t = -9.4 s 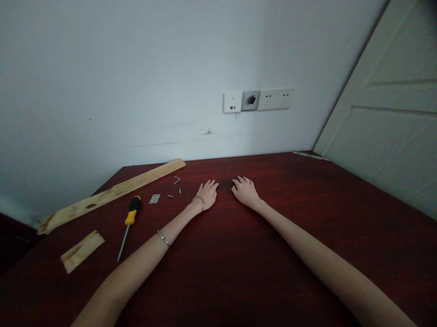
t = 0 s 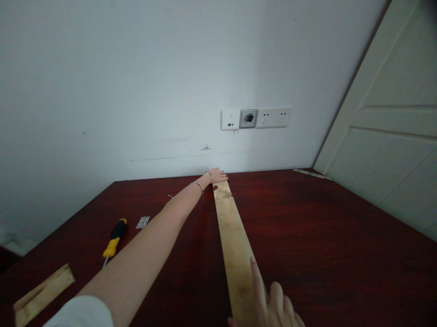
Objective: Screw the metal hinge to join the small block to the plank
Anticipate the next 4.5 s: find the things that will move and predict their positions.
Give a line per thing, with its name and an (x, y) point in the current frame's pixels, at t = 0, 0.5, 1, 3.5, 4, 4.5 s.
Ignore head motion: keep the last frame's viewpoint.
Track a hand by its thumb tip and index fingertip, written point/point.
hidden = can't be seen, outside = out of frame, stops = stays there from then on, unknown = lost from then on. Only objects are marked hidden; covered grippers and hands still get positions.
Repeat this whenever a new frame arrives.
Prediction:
long wooden plank: (234, 238) (234, 238) (235, 242) (237, 277) (176, 253) (176, 253)
left hand: (220, 179)/(226, 182) (220, 181)/(227, 181) (207, 176)/(204, 174) (229, 252)/(227, 232) (233, 282)/(241, 258) outside

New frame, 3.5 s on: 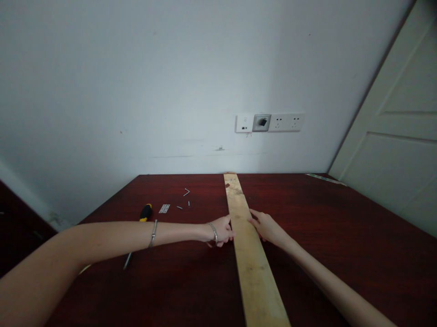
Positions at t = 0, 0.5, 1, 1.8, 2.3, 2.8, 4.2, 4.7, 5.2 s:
long wooden plank: (247, 241) (242, 233) stops
small wooden block: (85, 269) (85, 269) (85, 269) (85, 269) (85, 269) (92, 257) (148, 205) (210, 210) (215, 215)
left hand: (239, 237)/(237, 221) (242, 257)/(250, 240) outside/(267, 313) (170, 219)/(183, 209) (75, 254)/(81, 231) (76, 287)/(80, 259) (137, 220)/(141, 203) (200, 221)/(204, 205) (204, 229)/(209, 211)
right hand: (249, 217)/(245, 212) (236, 195)/(247, 190) (223, 197)/(237, 183) (186, 189)/(188, 180) (116, 254)/(106, 235) (108, 260)/(93, 244) (162, 212)/(154, 190) (220, 217)/(217, 195) (224, 224)/(222, 200)

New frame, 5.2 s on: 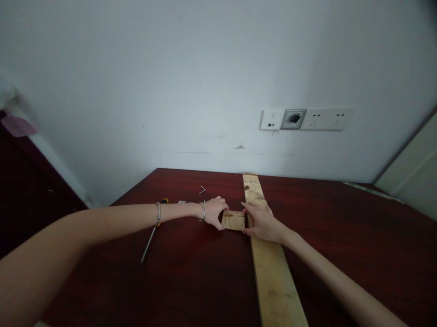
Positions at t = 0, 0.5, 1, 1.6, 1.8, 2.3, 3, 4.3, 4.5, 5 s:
left hand: (221, 232)/(227, 214) (224, 232)/(228, 213) (224, 231)/(230, 209) (230, 232)/(234, 209) (231, 231)/(233, 212) (232, 231)/(234, 212) (232, 231)/(233, 213) (173, 199)/(177, 196) (161, 196)/(166, 195) (139, 201)/(145, 197)
right hand: (244, 232)/(242, 203) (245, 230)/(242, 205) (252, 213)/(248, 197) (259, 209)/(267, 203) (259, 210)/(266, 206) (259, 210)/(265, 207) (259, 210)/(265, 206) (234, 205)/(232, 199) (192, 210)/(191, 197) (173, 216)/(175, 198)

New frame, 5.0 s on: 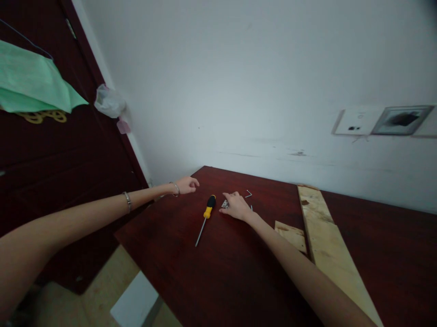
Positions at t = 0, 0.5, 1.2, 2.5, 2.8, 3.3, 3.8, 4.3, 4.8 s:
metal hinge: (225, 204) (225, 204) (228, 201) (370, 201) (349, 201) (350, 202) (346, 202) (345, 208) (343, 207)
left hand: (194, 190)/(198, 188) (190, 199)/(196, 199) (198, 198)/(204, 197) (339, 190)/(334, 198) (345, 195)/(341, 203) (351, 200)/(348, 198) (349, 201)/(341, 200) (355, 205)/(343, 204) (355, 203)/(341, 202)
right hand: (221, 211)/(222, 194) (224, 208)/(226, 194) (226, 205)/(227, 188) (371, 218)/(419, 165) (360, 221)/(401, 171) (361, 222)/(395, 173) (361, 226)/(393, 172) (354, 239)/(359, 177) (376, 241)/(368, 178)

